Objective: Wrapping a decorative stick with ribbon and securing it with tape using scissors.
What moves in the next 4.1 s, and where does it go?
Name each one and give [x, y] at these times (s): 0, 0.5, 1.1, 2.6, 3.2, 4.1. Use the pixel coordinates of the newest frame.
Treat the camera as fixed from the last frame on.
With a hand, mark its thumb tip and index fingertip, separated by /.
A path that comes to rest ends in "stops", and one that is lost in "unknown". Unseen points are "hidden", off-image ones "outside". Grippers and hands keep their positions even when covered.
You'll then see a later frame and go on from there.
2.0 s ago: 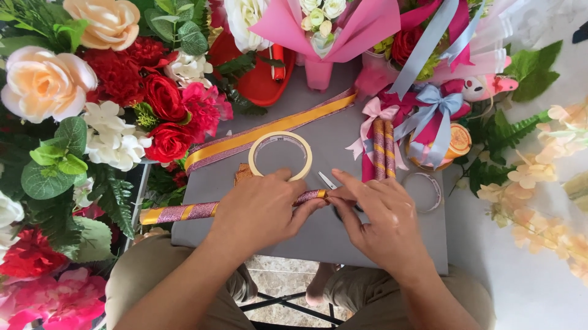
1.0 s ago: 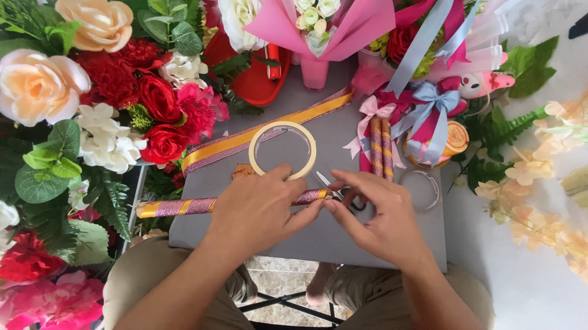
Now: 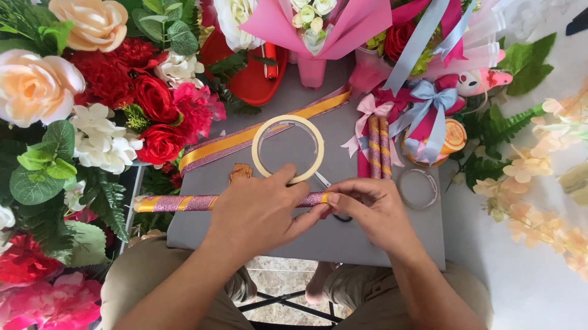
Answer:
cream tape roll: [288, 148] [288, 149] [281, 150] [291, 172] stops
orange glitter ribbon strip: hidden hidden [317, 213] [315, 189] [318, 183] [326, 191]
left hand: [325, 207]/[296, 199] [324, 207]/[295, 199] [319, 204]/[294, 194] [307, 188]/[284, 186] [292, 198]/[281, 186] [298, 192]/[318, 165]
right hand: [328, 198]/[323, 198] [328, 194]/[322, 203] [323, 192]/[321, 204] [311, 196]/[308, 186] [320, 235]/[325, 170] [327, 198]/[326, 207]

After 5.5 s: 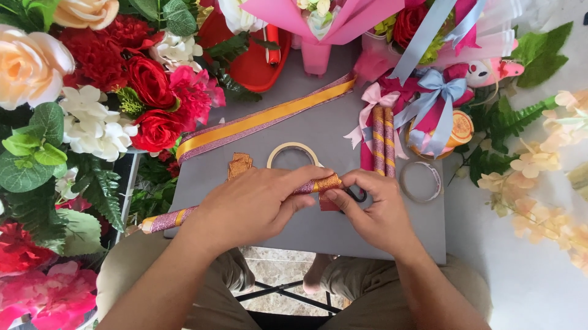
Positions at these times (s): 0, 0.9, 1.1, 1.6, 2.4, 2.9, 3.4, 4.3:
purple and gold ribbon-wrapped stick: [241, 204] [247, 193] [245, 197] [240, 192] [245, 201] [249, 197] stops
left hand: [307, 197]/[329, 176] [310, 187]/[301, 179] [293, 195]/[340, 165] [292, 188]/[340, 173] [314, 199]/[312, 178] [314, 190]/[310, 174] [314, 194]/[334, 170] [315, 194]/[308, 181]

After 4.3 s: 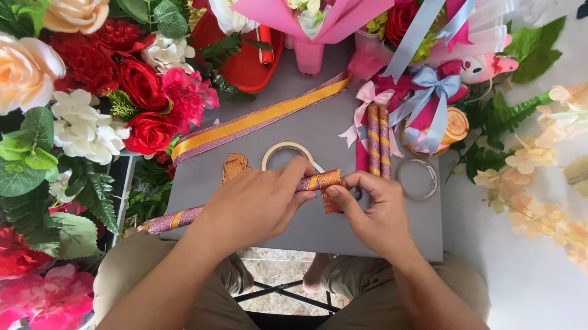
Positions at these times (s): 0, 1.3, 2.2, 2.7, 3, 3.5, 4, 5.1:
purple and gold ribbon-wrapped stick: [243, 201] [237, 190] [250, 197] [244, 186] [242, 187] [244, 191] [246, 197] [246, 207]
orange glitter ribbon strip: [331, 190] [330, 184] [334, 182] [335, 175] [333, 177] [333, 178] [333, 183] [332, 190]
left hand: [309, 193]/[302, 180] [289, 189]/[332, 169] [307, 191]/[316, 174] [292, 186]/[336, 167] [287, 187]/[329, 164] [303, 188]/[311, 162] [306, 203]/[322, 175] [305, 201]/[320, 190]
right hand: [330, 187]/[332, 201] [329, 188]/[327, 197] [334, 186]/[328, 174] [332, 184]/[331, 160] [329, 187]/[333, 154] [328, 190]/[329, 159] [329, 191]/[325, 176] [328, 197]/[328, 184]

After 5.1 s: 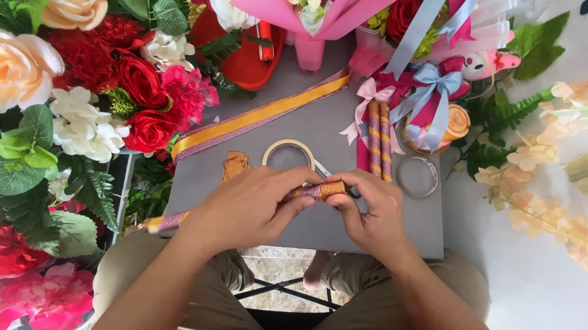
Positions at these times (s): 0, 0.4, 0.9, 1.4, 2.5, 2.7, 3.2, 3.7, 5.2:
purple and gold ribbon-wrapped stick: [246, 206] [253, 213] [231, 200] [222, 190] [261, 214] [261, 217] [264, 217] [268, 219] [270, 213]
cream tape roll: [288, 162] [288, 162] [288, 162] [286, 166] [317, 167] [323, 169] [330, 172] [341, 175] [346, 162]
black-handled scissors: [336, 185] [336, 185] [336, 185] [336, 185] [336, 185] [336, 185] [336, 185] [336, 185] [355, 183]
orange glitter ribbon strip: [333, 189] [329, 195] [311, 174] [299, 157] [340, 219] [340, 222] [337, 223] [334, 225] [318, 212]
left hand: [306, 199]/[320, 188] [321, 200]/[298, 219] [307, 185]/[276, 198] [292, 166]/[272, 183] [334, 229]/[311, 215] [333, 232]/[315, 217] [333, 235]/[310, 220] [331, 237]/[312, 221] [314, 223]/[304, 214]
right hand: [329, 196]/[329, 183] [326, 208]/[324, 192] [372, 164]/[357, 152] [304, 190]/[301, 171] [359, 163]/[351, 155] [356, 167]/[351, 159] [356, 166]/[353, 168] [364, 161]/[355, 160] [338, 210]/[349, 191]

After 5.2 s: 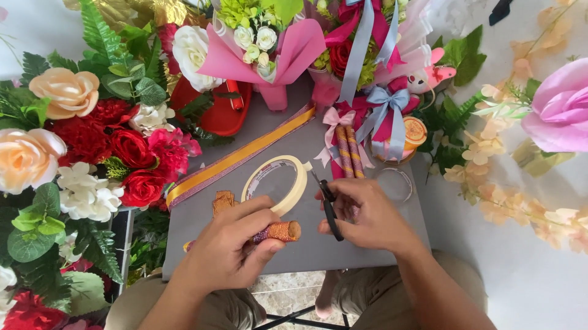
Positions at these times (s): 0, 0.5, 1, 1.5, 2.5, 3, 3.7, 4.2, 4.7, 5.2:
purple and gold ribbon-wrapped stick: [243, 238] [246, 241] [245, 241] [242, 239] [216, 219] [220, 220] [224, 223] [224, 225] [236, 228] [244, 229]
cream tape roll: [275, 187] [279, 190] [278, 189] [275, 191] [241, 168] [245, 171] [250, 177] [252, 181] [266, 184] [272, 187]
black-handled scissors: [327, 201] [328, 202] [327, 201] [328, 198] [308, 209] [309, 216] stops
orange glitter ribbon strip: [285, 231] [290, 237] [289, 236] [283, 233] [263, 186] [273, 188] [276, 191] [272, 188] [284, 194] [290, 197]
left hand: [277, 240]/[277, 235] [284, 245]/[282, 237] [280, 243]/[279, 240] [275, 243]/[275, 240] [258, 192]/[251, 207] [266, 193]/[260, 207] [271, 195]/[258, 214] [268, 191]/[252, 220] [279, 199]/[264, 224] [287, 202]/[272, 227]
right hand: [314, 228]/[323, 209] [323, 221]/[336, 218] [311, 222]/[336, 218] [317, 216]/[334, 219] [322, 221]/[324, 209] [293, 200]/[295, 197] [300, 195]/[307, 199] [296, 196]/[293, 195] [313, 201]/[311, 192] [318, 199]/[314, 198]

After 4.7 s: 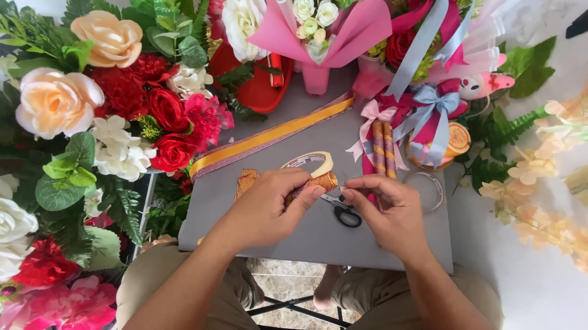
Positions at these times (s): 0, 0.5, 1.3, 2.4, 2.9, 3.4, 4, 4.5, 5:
purple and gold ribbon-wrapped stick: [270, 210] [278, 213] [307, 223] [312, 230] [310, 240] [312, 243] [312, 246] [311, 253] [311, 253]
cream tape roll: [307, 170] [312, 173] [329, 178] [325, 178] [333, 184] [339, 189] [343, 192] [350, 195] [350, 195]
orange glitter ribbon strip: [324, 182] [330, 187] [344, 190] [345, 193] [349, 197] [356, 201] stops
left hand: [319, 187]/[299, 210] [328, 192]/[306, 215] [340, 196]/[333, 222] [345, 202]/[344, 213] [346, 205]/[337, 227] [350, 208]/[350, 230] [347, 206]/[345, 236] [346, 206]/[342, 239] [349, 209]/[346, 240]
right hand: [347, 194]/[347, 185] [354, 193]/[350, 192] [360, 208]/[378, 181] [356, 203]/[373, 178] [356, 207]/[358, 184] [361, 208]/[355, 193] [361, 208]/[348, 202] stops

